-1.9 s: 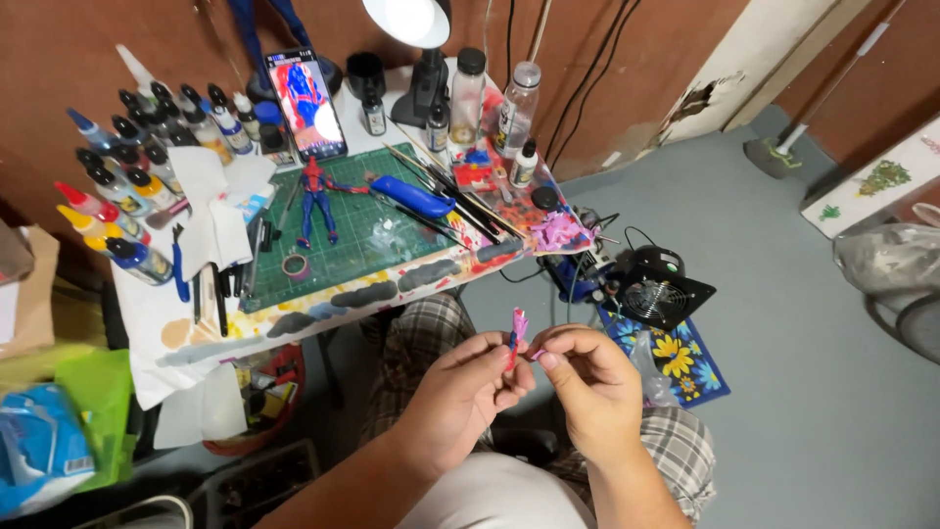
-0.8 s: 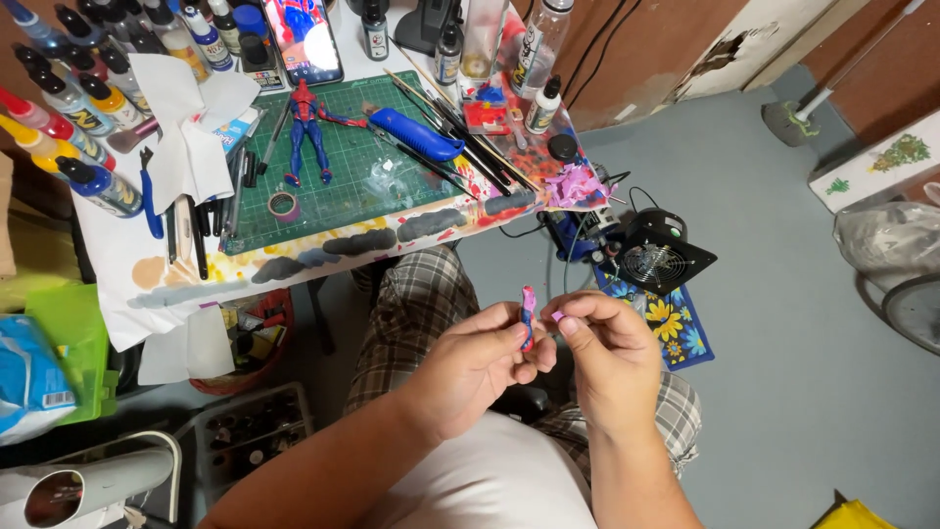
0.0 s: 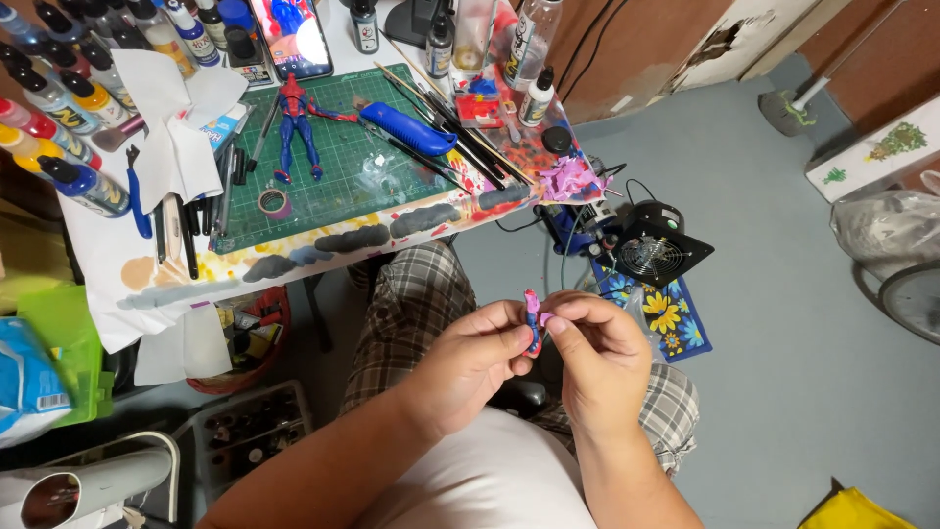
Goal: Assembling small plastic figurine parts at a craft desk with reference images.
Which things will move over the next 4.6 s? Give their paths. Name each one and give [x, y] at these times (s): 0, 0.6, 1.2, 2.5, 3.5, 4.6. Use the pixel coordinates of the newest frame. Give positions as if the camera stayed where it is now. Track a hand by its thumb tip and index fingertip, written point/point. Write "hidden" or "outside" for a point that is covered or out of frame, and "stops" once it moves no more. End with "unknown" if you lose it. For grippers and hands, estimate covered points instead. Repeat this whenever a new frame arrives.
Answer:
right hand: [551, 320]/[563, 315] [544, 319]/[558, 316] [542, 318]/[557, 317] [542, 319]/[558, 323] [537, 320]/[554, 314] [540, 327]/[570, 289]

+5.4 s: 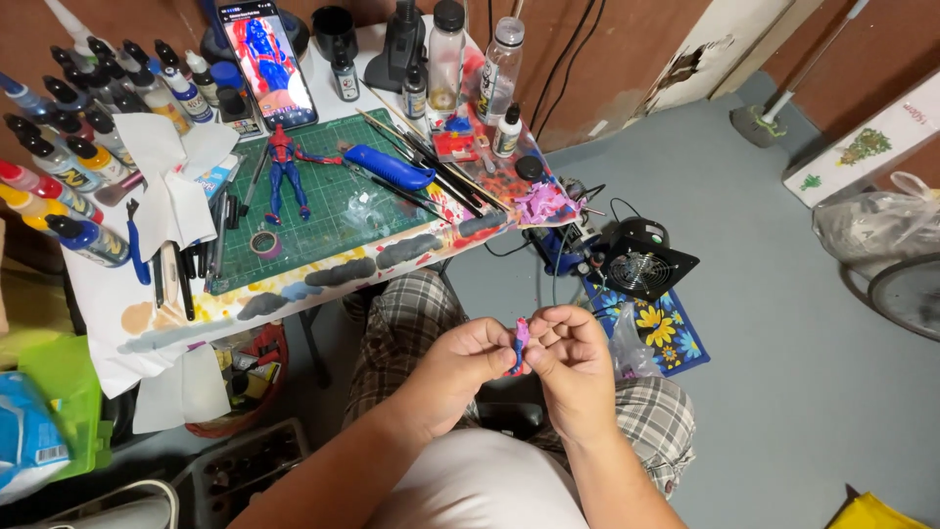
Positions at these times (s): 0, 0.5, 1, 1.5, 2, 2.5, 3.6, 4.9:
red and blue figurine arm with pink tape: [520, 345] [516, 350] [323, 224] [300, 225] [308, 224] [464, 348] [506, 369] [505, 375]
left hand: [515, 355]/[508, 356] [513, 358]/[510, 359] [301, 235]/[308, 261] [288, 248]/[285, 237] [294, 238]/[284, 241] [436, 331]/[441, 335] [486, 363]/[494, 367] [500, 374]/[509, 369]
right hand: [530, 351]/[548, 319] [528, 339]/[536, 313] [534, 337]/[532, 323] [534, 337]/[531, 325] [531, 337]/[528, 325] [532, 337]/[525, 330] [510, 379]/[523, 347] [522, 377]/[516, 373]

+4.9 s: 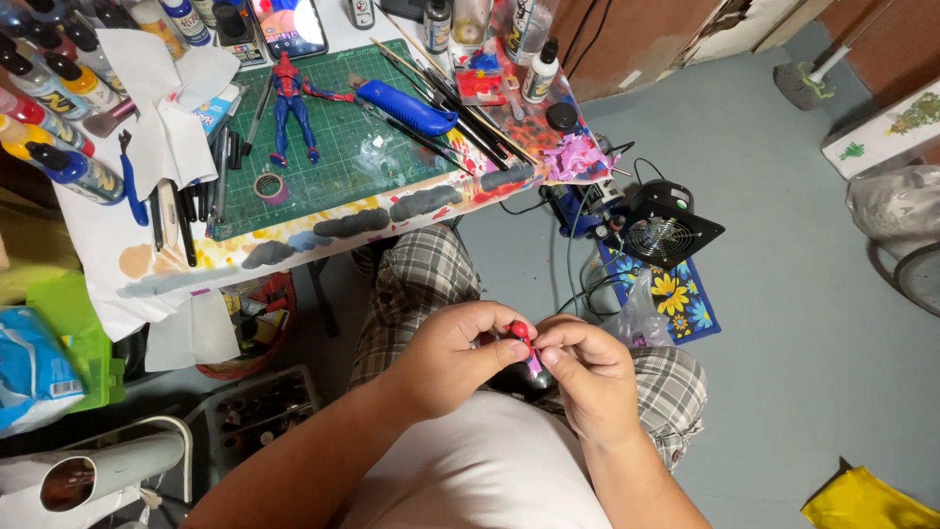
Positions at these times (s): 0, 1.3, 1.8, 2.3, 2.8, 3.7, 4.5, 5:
red and blue figurine arm with pink tape: [527, 347] [520, 359] [518, 356] [519, 354] [518, 345] [518, 347] [508, 350] [510, 347]
left hand: [522, 346]/[532, 341] [519, 355]/[531, 348] [523, 355]/[524, 365] [514, 357]/[523, 374] [498, 352]/[513, 343] [500, 351]/[512, 348] [507, 363]/[520, 341] [512, 357]/[517, 344]
right hand: [545, 351]/[539, 346] [537, 362]/[530, 355] [540, 367]/[530, 370] [534, 372]/[519, 367] [520, 359]/[521, 355] stops

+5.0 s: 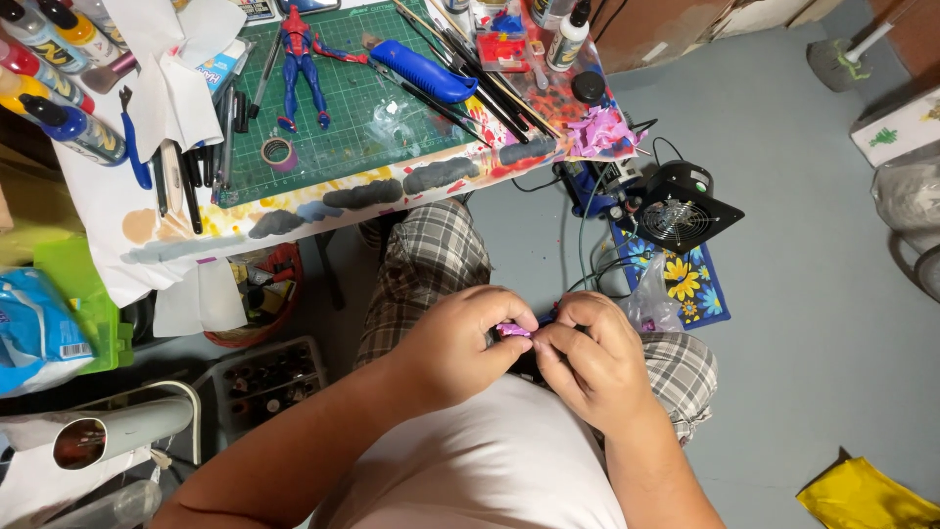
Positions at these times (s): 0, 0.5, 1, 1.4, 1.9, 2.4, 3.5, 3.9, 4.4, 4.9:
red and blue figurine arm with pink tape: [523, 329] [520, 327] [519, 327] [519, 326] [518, 324] [526, 325] [545, 320] [539, 329] [524, 341] [525, 347]
right hand: [539, 338]/[540, 334] [536, 335]/[539, 332] [534, 335]/[539, 332] [531, 339]/[537, 335] [530, 337]/[536, 334] [535, 334]/[537, 328] [539, 329]/[549, 330] [539, 345]/[536, 341] [536, 354]/[533, 350] [537, 362]/[535, 355]

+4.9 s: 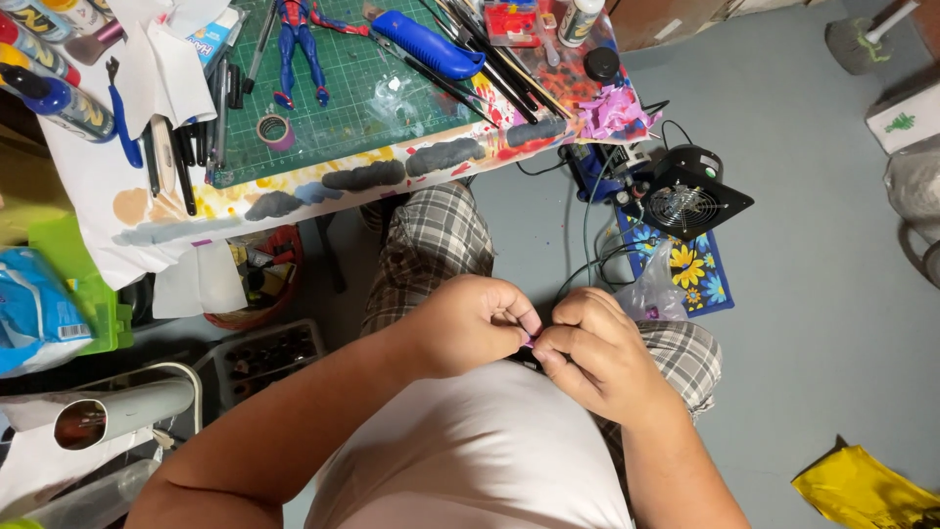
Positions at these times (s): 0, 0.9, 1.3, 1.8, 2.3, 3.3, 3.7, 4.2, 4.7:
red and blue figurine arm with pink tape: [530, 336] [531, 338] [533, 340] [529, 331] [534, 322] [530, 321] [558, 321] [573, 284] [579, 280]
left hand: [522, 333]/[538, 332] [523, 330]/[538, 329] [527, 337]/[541, 328] [530, 345]/[541, 329] [536, 327]/[545, 315] [538, 330]/[547, 331] [539, 325]/[549, 329] [558, 290]/[563, 280] [579, 291]/[583, 267]
right hand: [543, 352]/[540, 345] [543, 350]/[543, 346] [543, 352]/[543, 345] [549, 342]/[548, 338] [551, 332]/[557, 333] [561, 327]/[561, 328] [558, 327]/[563, 311] [585, 291]/[595, 286] [589, 290]/[603, 289]

